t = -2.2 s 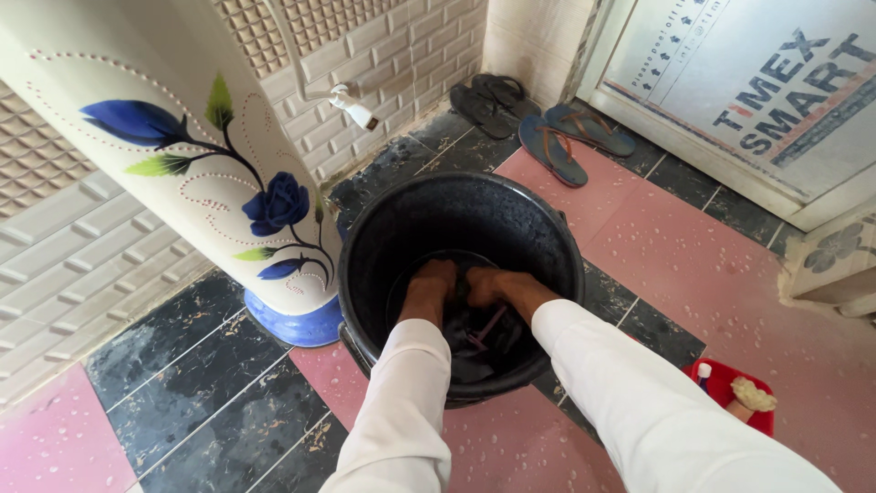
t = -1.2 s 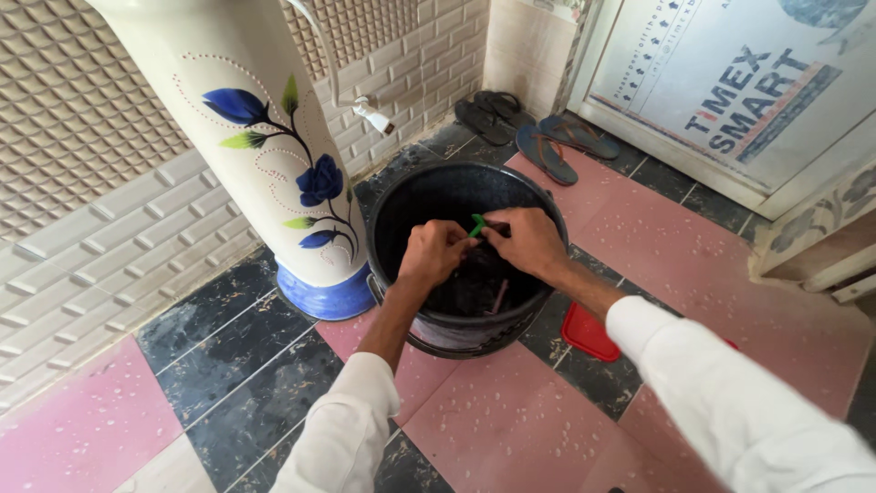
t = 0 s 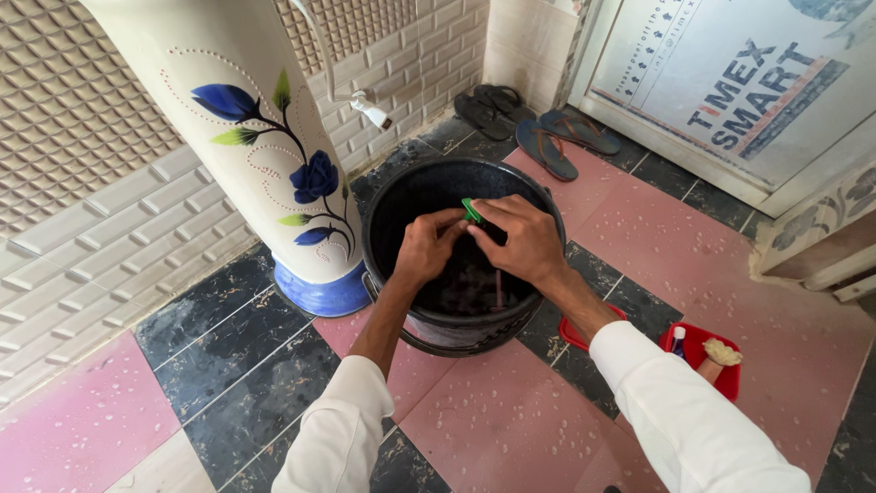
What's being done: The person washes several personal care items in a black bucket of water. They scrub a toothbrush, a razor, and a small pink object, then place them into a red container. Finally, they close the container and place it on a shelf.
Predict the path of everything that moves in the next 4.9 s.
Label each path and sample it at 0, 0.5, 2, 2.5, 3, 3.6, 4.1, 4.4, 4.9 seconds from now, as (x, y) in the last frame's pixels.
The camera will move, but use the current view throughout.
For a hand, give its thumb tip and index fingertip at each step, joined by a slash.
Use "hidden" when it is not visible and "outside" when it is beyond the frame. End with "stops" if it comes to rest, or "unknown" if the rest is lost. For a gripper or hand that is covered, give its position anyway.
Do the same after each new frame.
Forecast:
green razor: (468, 214) (461, 210) (461, 214) (461, 217) (454, 211) (455, 210) (441, 211) (441, 210) (457, 210)
left hand: (463, 223)/(464, 212) (456, 218)/(463, 208) (456, 217)/(463, 213) (461, 219)/(466, 214) (455, 212)/(460, 207) (457, 207)/(460, 208) (432, 202)/(449, 203) (435, 205)/(444, 202) (450, 199)/(460, 198)
right hand: (473, 229)/(473, 202) (480, 243)/(466, 187) (480, 244)/(464, 191) (481, 239)/(472, 189) (456, 229)/(449, 234) (453, 233)/(457, 230) (458, 229)/(454, 214) (457, 231)/(453, 218) (461, 225)/(449, 232)

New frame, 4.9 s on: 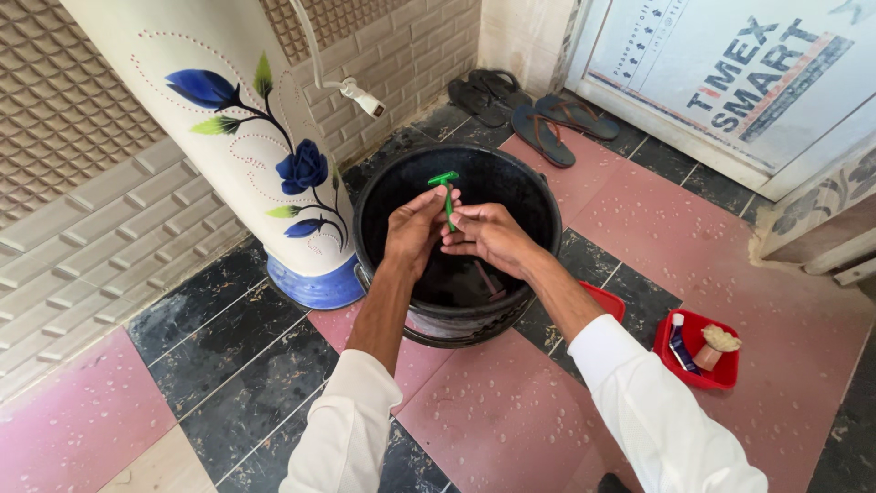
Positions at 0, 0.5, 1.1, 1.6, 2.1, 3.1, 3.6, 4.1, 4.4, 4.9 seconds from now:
left hand: (441, 190)/(452, 188) (446, 192)/(452, 192) (447, 192)/(450, 191) (448, 195)/(451, 194) (451, 200)/(445, 194) (448, 197)/(455, 198) (445, 195)/(442, 187) (448, 196)/(453, 200) (446, 195)/(448, 195) (461, 207)/(455, 195)

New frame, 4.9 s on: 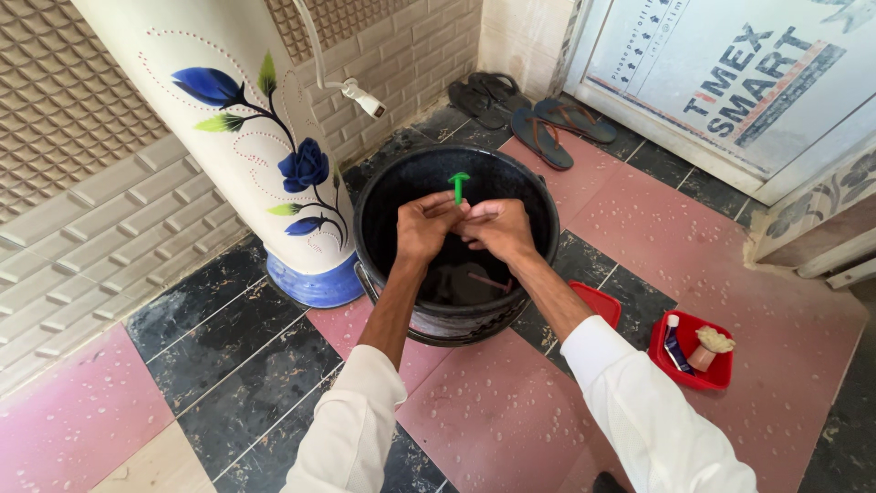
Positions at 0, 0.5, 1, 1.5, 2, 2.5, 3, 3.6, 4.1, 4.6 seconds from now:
green razor: (458, 194) (444, 199) (448, 192) (445, 190) (429, 225) (435, 218) (442, 216) (453, 213) (457, 201) (457, 197)
left hand: (464, 207)/(458, 195) (446, 190)/(452, 188) (461, 202)/(454, 193) (452, 197)/(459, 191) (423, 242)/(417, 232) (442, 240)/(428, 232) (446, 219)/(456, 218) (455, 232)/(460, 228) (461, 223)/(460, 217) (459, 219)/(454, 210)
right hand: (455, 224)/(459, 221) (453, 224)/(442, 220) (461, 217)/(463, 215) (464, 220)/(461, 210) (476, 271)/(477, 271) (454, 255)/(444, 260) (463, 208)/(451, 202) (453, 213)/(458, 215) (455, 202)/(454, 203) (455, 200)/(453, 201)

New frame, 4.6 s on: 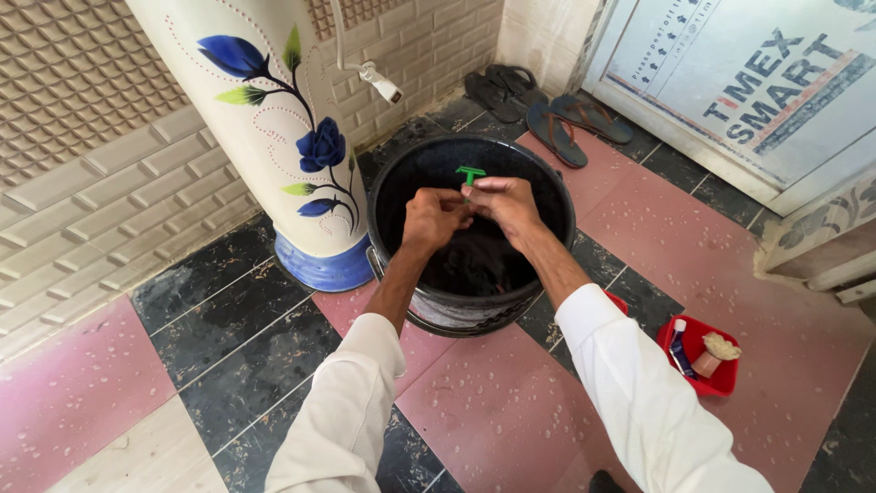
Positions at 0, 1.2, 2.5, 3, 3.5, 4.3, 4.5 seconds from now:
green razor: (469, 185) (479, 188) (689, 212) (722, 314) (688, 346) stops
left hand: (470, 207)/(465, 198) (479, 209)/(468, 199) (655, 269)/(654, 195) (658, 333)/(670, 266) (653, 360)/(661, 299) (647, 285)/(645, 220) (587, 221)/(585, 160)
right hand: (468, 188)/(465, 189) (481, 181)/(477, 189) (689, 217)/(694, 212) (725, 326)/(731, 318) (683, 360)/(695, 359) (668, 269)/(693, 244) (626, 227)/(653, 189)

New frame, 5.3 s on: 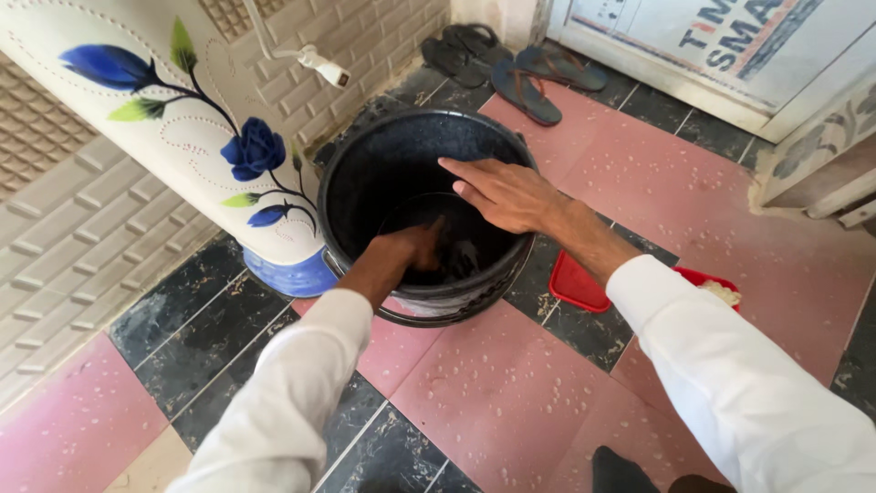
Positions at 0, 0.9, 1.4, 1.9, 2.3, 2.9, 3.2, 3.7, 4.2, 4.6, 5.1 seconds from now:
pink razor: hidden (464, 280) (474, 267) (459, 153) (446, 157) (447, 153) (458, 149) (462, 148) (452, 150) (459, 147) (443, 166)
left hand: (435, 269)/(435, 219) (447, 292)/(449, 288) (454, 278)/(452, 286) (456, 185)/(456, 185) (461, 192)/(461, 186) (451, 179)/(451, 157) (455, 175)/(450, 165) (454, 177)/(450, 169) (452, 182)/(448, 168) (458, 172)/(452, 165) (440, 174)/(441, 161)
right hand: (458, 190)/(444, 163) (468, 223)/(460, 203) (484, 231)/(468, 212) (461, 173)/(465, 170) (443, 155)/(441, 152) (442, 159)/(446, 150) (451, 151)/(448, 143) (456, 149)/(453, 147) (445, 159)/(443, 149) (456, 149)/(452, 149) (436, 174)/(431, 156)

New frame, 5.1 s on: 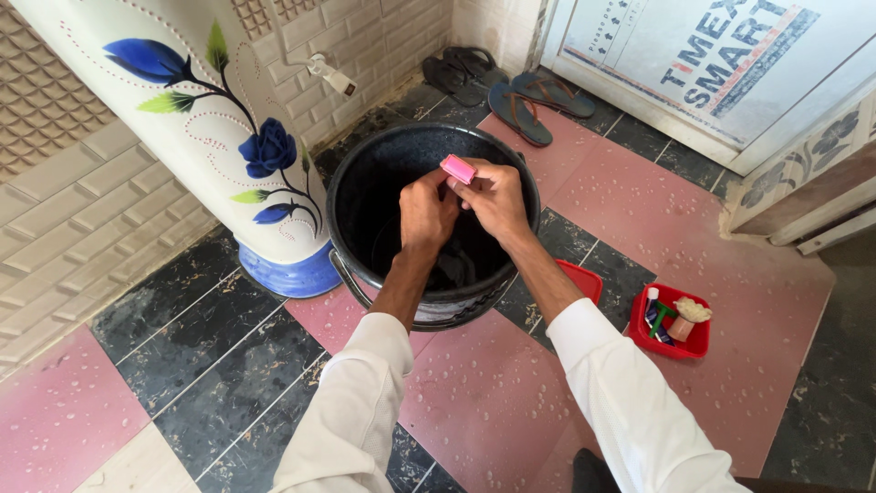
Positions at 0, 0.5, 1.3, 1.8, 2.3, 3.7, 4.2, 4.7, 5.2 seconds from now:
left hand: (453, 180)/(455, 168) (451, 183)/(447, 173) (456, 172)/(452, 160) (447, 162)/(450, 156) (446, 162)/(447, 156) (458, 170)/(463, 179) (428, 164)/(443, 176) (439, 157)/(445, 160) (441, 161)/(441, 162)
right hand: (449, 180)/(445, 163) (452, 178)/(450, 166) (468, 166)/(463, 156) (469, 160)/(459, 154) (467, 161)/(459, 152) (468, 161)/(457, 163) (450, 179)/(445, 166) (452, 170)/(450, 165) (455, 169)/(458, 183)

